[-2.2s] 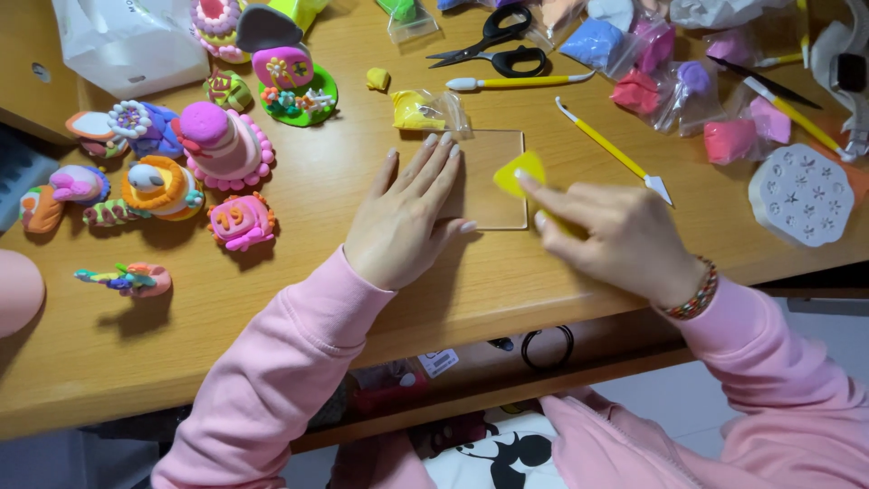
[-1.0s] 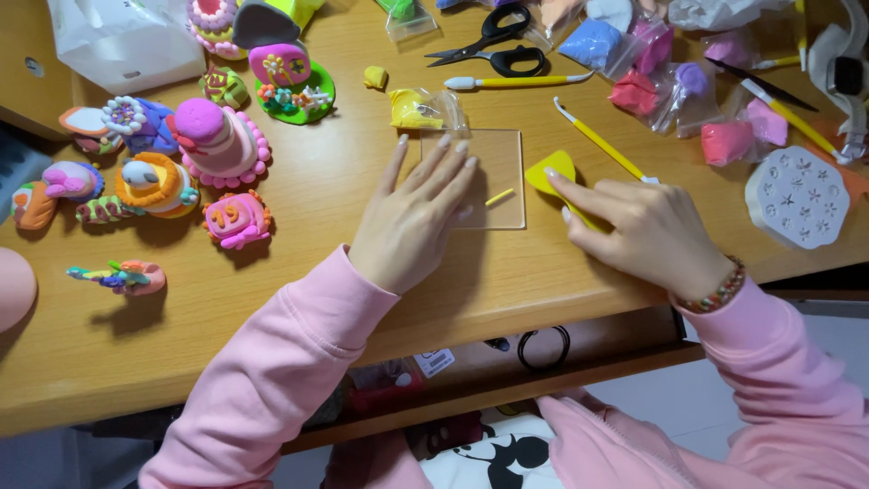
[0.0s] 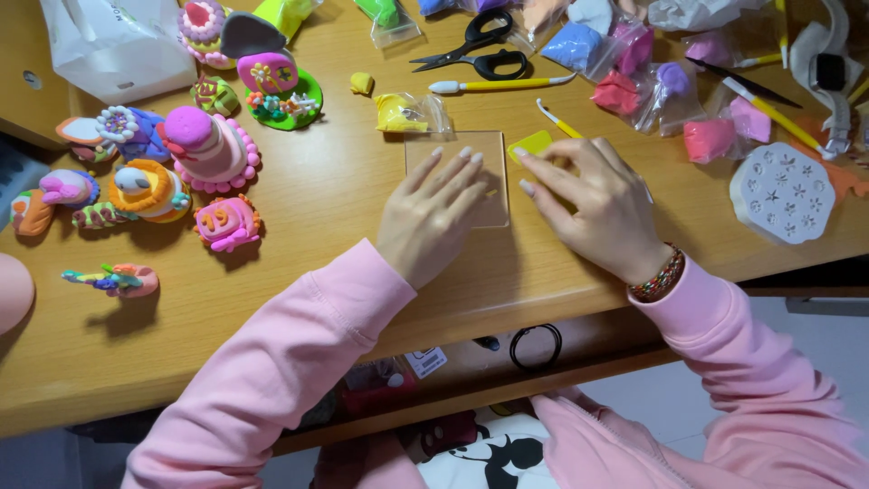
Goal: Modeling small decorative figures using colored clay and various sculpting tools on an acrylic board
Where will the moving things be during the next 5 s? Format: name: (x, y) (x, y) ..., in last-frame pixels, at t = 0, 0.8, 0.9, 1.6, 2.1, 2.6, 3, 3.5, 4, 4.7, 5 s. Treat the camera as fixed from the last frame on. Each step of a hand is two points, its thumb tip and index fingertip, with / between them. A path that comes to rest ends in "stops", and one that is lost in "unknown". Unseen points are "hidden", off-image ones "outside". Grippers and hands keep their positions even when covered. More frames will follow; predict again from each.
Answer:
small yellow clay lump: (361, 83) (361, 83) (361, 83) (361, 83) (361, 83) (361, 83) (361, 83) (361, 83) (391, 109) (438, 150) (461, 170)
left hand: (487, 193)/(488, 181) (487, 258)/(469, 196) (489, 261)/(470, 198) (506, 265)/(479, 192) (511, 284)/(475, 206) (515, 279)/(478, 199) (514, 280)/(476, 196) (368, 152)/(364, 109) (349, 89)/(354, 95) (474, 135)/(470, 147) (456, 146)/(463, 180)
right hand: (527, 186)/(514, 157) (494, 244)/(490, 189) (495, 246)/(492, 189) (512, 229)/(482, 183) (519, 230)/(489, 185) (518, 230)/(488, 185) (522, 230)/(490, 184) (525, 202)/(507, 161) (538, 201)/(518, 164) (455, 155)/(486, 139) (459, 175)/(486, 172)

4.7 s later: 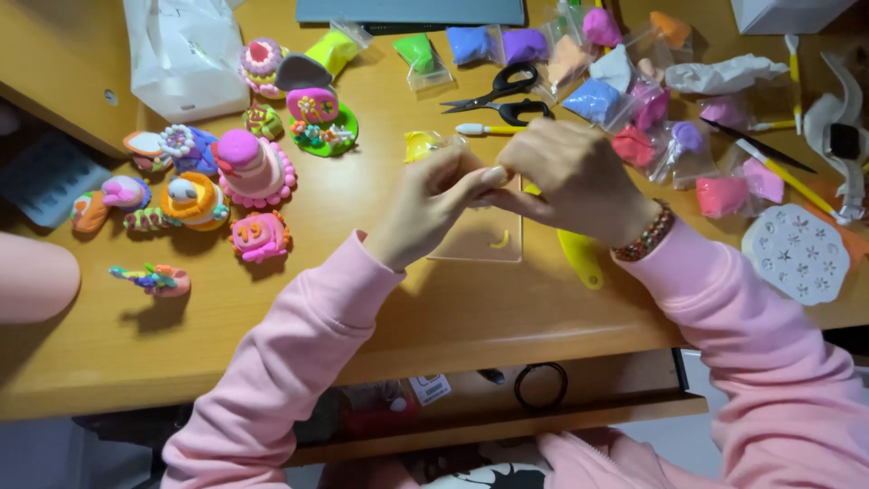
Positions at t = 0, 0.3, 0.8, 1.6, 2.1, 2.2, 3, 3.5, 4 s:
small yellow clay lump: (464, 187) (483, 206) (487, 188) (483, 190) (483, 185) (485, 182) (384, 161) stops
left hand: (497, 175)/(493, 186) (480, 183)/(484, 215) (478, 184)/(482, 204) (477, 187)/(484, 206) (475, 183)/(482, 202) (474, 184)/(480, 204) (397, 166)/(380, 147) (392, 113)/(484, 98) (379, 114)/(472, 93)
right hand: (478, 192)/(509, 180) (481, 211)/(506, 210) (489, 196)/(493, 187) (487, 183)/(499, 192) (486, 180)/(501, 191) (494, 173)/(503, 183) (496, 141)/(487, 135) (460, 201)/(445, 178) (453, 244)/(422, 196)

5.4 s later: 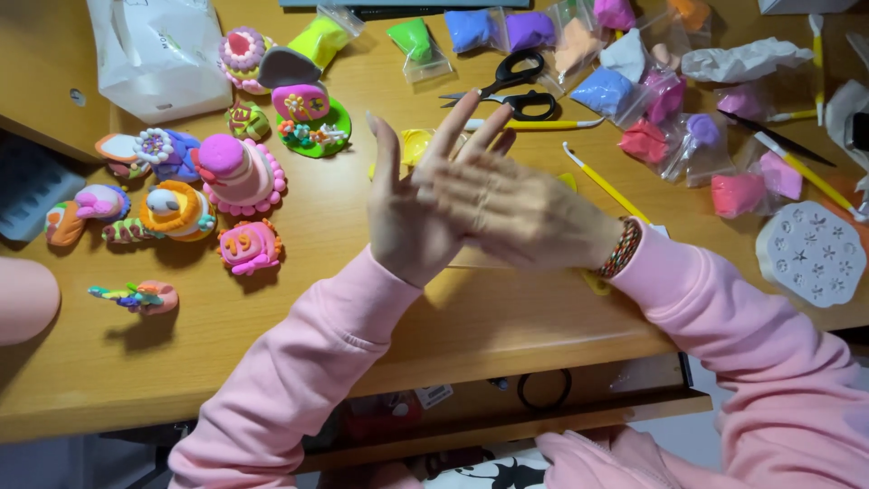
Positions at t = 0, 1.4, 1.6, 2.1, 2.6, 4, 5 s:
clear acrylic board: (479, 221) (479, 221) (479, 221) (479, 221) (479, 221) (458, 227) (485, 232)
small yellow clay piece: hidden hidden hidden (472, 192) (484, 204) (505, 254) (487, 222)
left hand: (365, 120)/(470, 91) (377, 131)/(479, 115) (384, 132)/(487, 122) (378, 135)/(490, 114) (401, 137)/(524, 122) (477, 302)/(427, 205) (476, 304)/(443, 199)
right hand: (469, 239)/(434, 196) (479, 248)/(451, 210) (486, 230)/(452, 194) (512, 211)/(473, 177) (488, 213)/(470, 183) (507, 263)/(491, 246) (543, 258)/(532, 209)

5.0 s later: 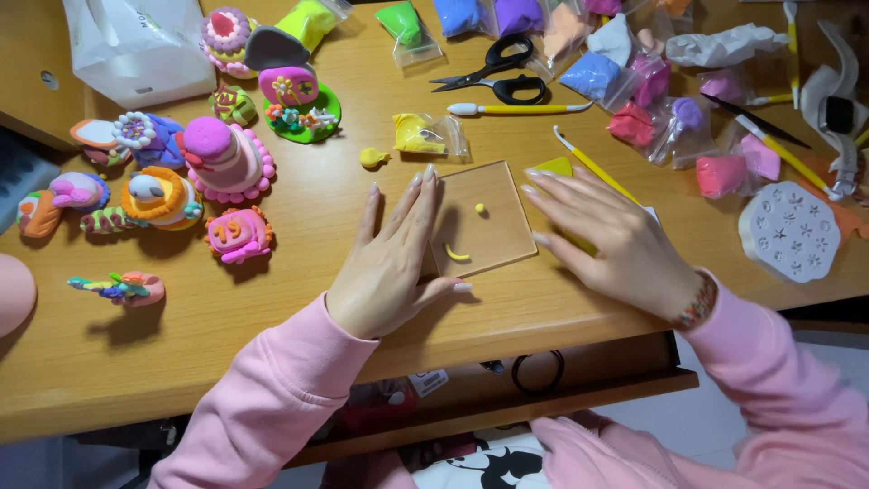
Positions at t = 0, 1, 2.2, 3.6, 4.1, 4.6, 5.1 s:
yellow plastic scraper: (570, 206) (580, 269) (517, 239) (515, 243) (518, 242) (520, 250) (517, 224)
small yellow clay piece: (479, 208) hidden hidden hidden hidden hidden (486, 228)
left hand: (469, 291)/(435, 186) (509, 279)/(519, 202) (461, 291)/(432, 171) (465, 298)/(433, 173) stops
right hand: (537, 242)/(525, 193) (630, 302)/(627, 264) (531, 267)/(514, 237) (529, 274)/(508, 242) (532, 271)/(512, 242) (535, 279)/(515, 248) (531, 253)/(513, 220)

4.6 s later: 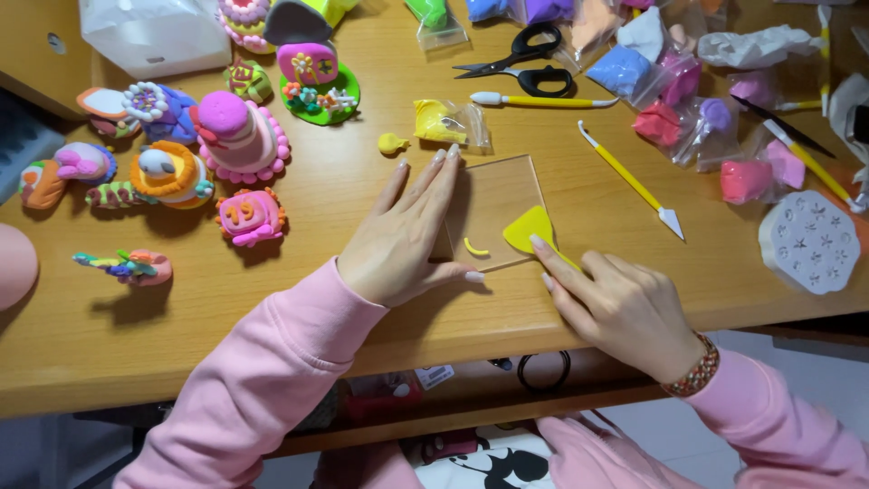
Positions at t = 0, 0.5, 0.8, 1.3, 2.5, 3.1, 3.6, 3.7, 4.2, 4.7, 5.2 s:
yellow plastic scraper: (545, 244) (544, 221) (537, 240) (594, 205) (605, 200) stops
thin yellow clay strip: (474, 249) (474, 249) (474, 249) (474, 249) (474, 249) (474, 249) (474, 249) (474, 249) (478, 248) (504, 208) (513, 197)
left hand: (480, 291)/(454, 162) (482, 289)/(455, 163) (481, 290)/(454, 163) (479, 278)/(463, 165) (496, 222)/(514, 115) (507, 224)/(519, 114) (478, 215)/(502, 156) (463, 232)/(491, 204) (465, 239)/(453, 239) (494, 204)/(482, 202) (497, 178)/(485, 180)
right hand: (553, 276)/(535, 242) (551, 249)/(535, 213) (544, 261)/(526, 229) (584, 228)/(592, 184) (533, 251)/(521, 202) (532, 251)/(525, 196) (520, 269)/(509, 225) (506, 280)/(496, 240) (514, 263)/(501, 229) (519, 226)/(516, 202) (552, 199)/(535, 181)

